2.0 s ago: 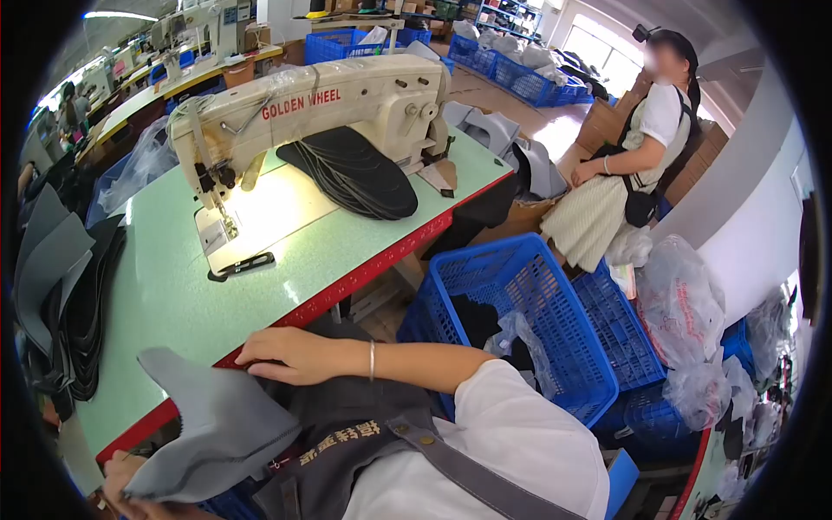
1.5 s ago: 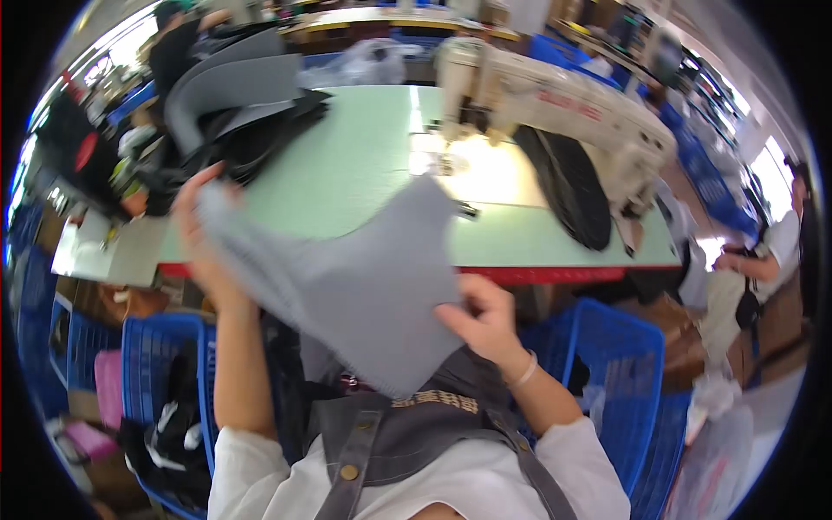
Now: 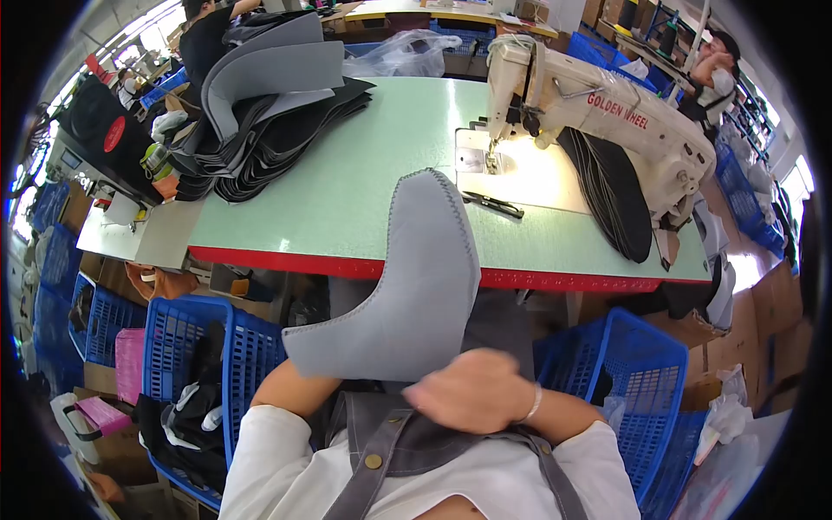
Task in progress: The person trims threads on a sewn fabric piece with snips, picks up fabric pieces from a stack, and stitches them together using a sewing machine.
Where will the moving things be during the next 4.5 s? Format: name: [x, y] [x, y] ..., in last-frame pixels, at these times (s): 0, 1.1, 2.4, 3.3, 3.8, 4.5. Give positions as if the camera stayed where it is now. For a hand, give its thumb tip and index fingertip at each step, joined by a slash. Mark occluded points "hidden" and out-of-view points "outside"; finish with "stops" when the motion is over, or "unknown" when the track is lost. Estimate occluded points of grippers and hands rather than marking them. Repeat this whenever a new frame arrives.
grey sewn boot-shaped fabric piece: [410, 296] [415, 316] [429, 323] [783, 295] [717, 275] hidden
left hand: [454, 293]/[460, 288] [466, 290]/[467, 282] [473, 372]/[491, 364] [574, 287]/[616, 284] [583, 290]/[611, 275] [559, 295]/[580, 289]
right hand: [431, 395]/[417, 375] [497, 209]/[497, 205] [501, 223]/[502, 204] [788, 317]/[791, 323] [698, 284]/[704, 265] [662, 293]/[673, 287]

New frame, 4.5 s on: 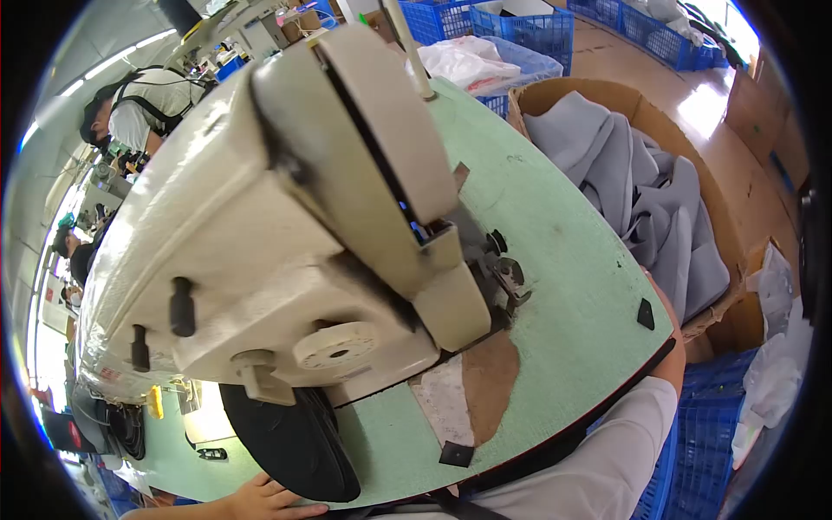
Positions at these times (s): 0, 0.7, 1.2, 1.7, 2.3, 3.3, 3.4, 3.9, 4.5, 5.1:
bundle of black and grey fabric pieces: [91, 422] [91, 422] [91, 422] [91, 422] [91, 378] [90, 393] [95, 385] [115, 378] stops
large black boot-shaped fabric panel: hidden hidden hidden hidden hidden hidden hidden [82, 418] [82, 418] [86, 388]
left hand: [294, 515]/[321, 504] [314, 516]/[321, 509] unknown
right hand: [609, 291]/[626, 265] [662, 355]/[670, 334] unknown

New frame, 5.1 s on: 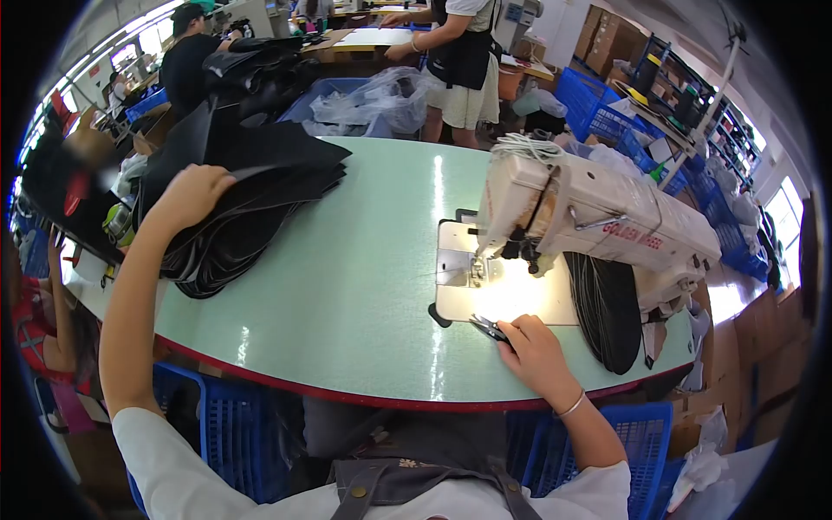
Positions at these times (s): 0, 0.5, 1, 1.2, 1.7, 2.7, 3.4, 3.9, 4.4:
black thread snips: [491, 329] [536, 346] [658, 352] [652, 334] hidden hidden hidden hidden hidden
large black boot-shaped fabric panel: [241, 151] [216, 87] [426, 355] [408, 356] [392, 350] hidden [382, 347] [377, 347] [414, 346]
black sole-shaped fabric piece: [614, 312] [614, 312] [614, 312] [614, 312] [614, 312] [614, 312] [613, 304] [531, 323] [560, 306]
left hand: [227, 174]/[220, 174] [148, 171]/[154, 142] [423, 373]/[452, 345] [418, 361]/[438, 322] [420, 361]/[439, 322] unknown
right hand: [501, 348]/[501, 327] [543, 359]/[546, 338] [657, 358]/[664, 345] [652, 342]/[655, 329] [605, 282]/[618, 256] [615, 331]/[628, 303] [608, 296]/[613, 280] [578, 342]/[568, 322] [499, 310]/[489, 285]

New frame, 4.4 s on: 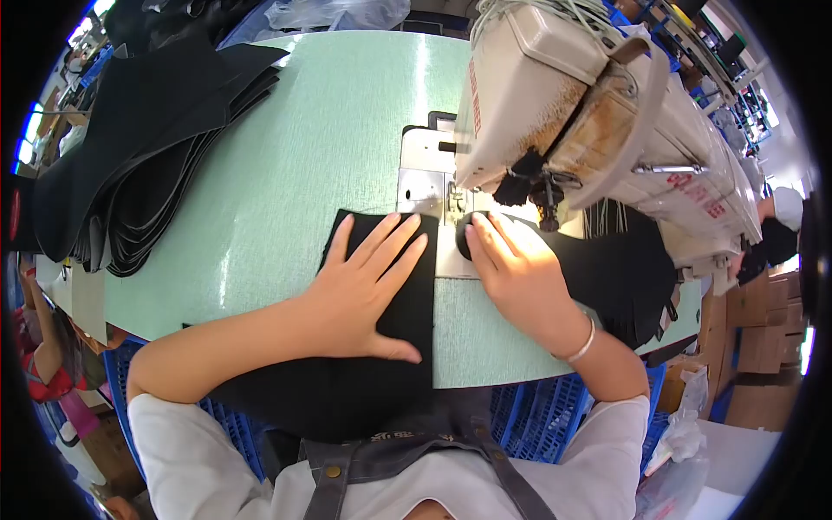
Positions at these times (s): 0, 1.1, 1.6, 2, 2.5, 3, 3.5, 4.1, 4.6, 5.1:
large black boot-shaped fabric panel: [354, 338] [366, 326] [370, 317] [371, 312] [371, 309] hidden hidden [374, 306] stops
black sole-shaped fabric piece: [572, 263] [569, 269] [572, 264] [566, 257] [566, 255] [566, 258] [567, 257] [566, 256] [562, 260] [541, 282]
left hand: [410, 358]/[418, 242] [442, 320]/[450, 237] [446, 302]/[453, 219] [450, 292]/[447, 213] [449, 290]/[447, 212] unknown
right hand: [487, 260]/[475, 225] [495, 267]/[477, 237] [501, 258]/[477, 228] [498, 244]/[475, 211] [495, 244]/[473, 207] [502, 252]/[478, 214] [503, 247]/[474, 212] [510, 242]/[476, 211] [494, 243]/[482, 224] [502, 261]/[480, 228]

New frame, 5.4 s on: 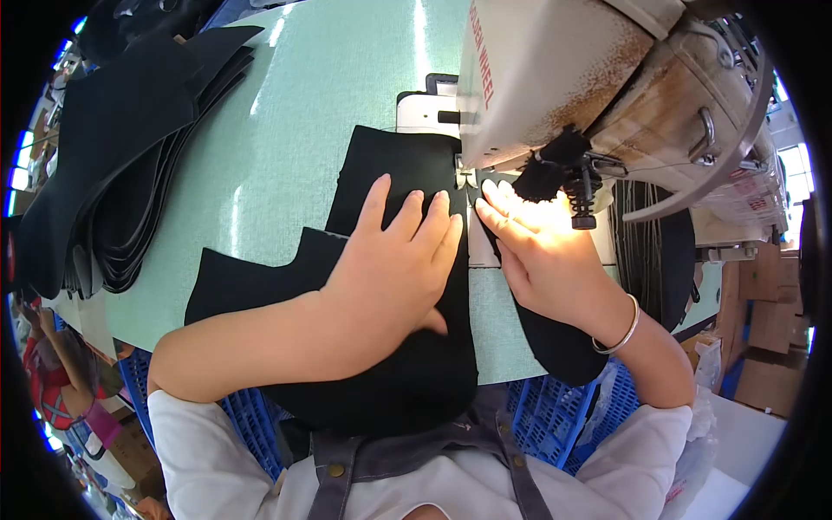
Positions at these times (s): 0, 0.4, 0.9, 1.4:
large black boot-shaped fabric panel: [370, 286] [370, 265] [372, 246] [340, 216]
black sole-shaped fabric piece: [541, 279] [521, 291] [517, 281] [505, 258]
left hand: [430, 315]/[452, 219] [426, 321]/[452, 234] [422, 321]/[459, 232] [430, 285]/[458, 212]
right hand: [506, 247]/[485, 207] [488, 239]/[480, 209] [490, 243]/[490, 218] [490, 224]/[478, 195]

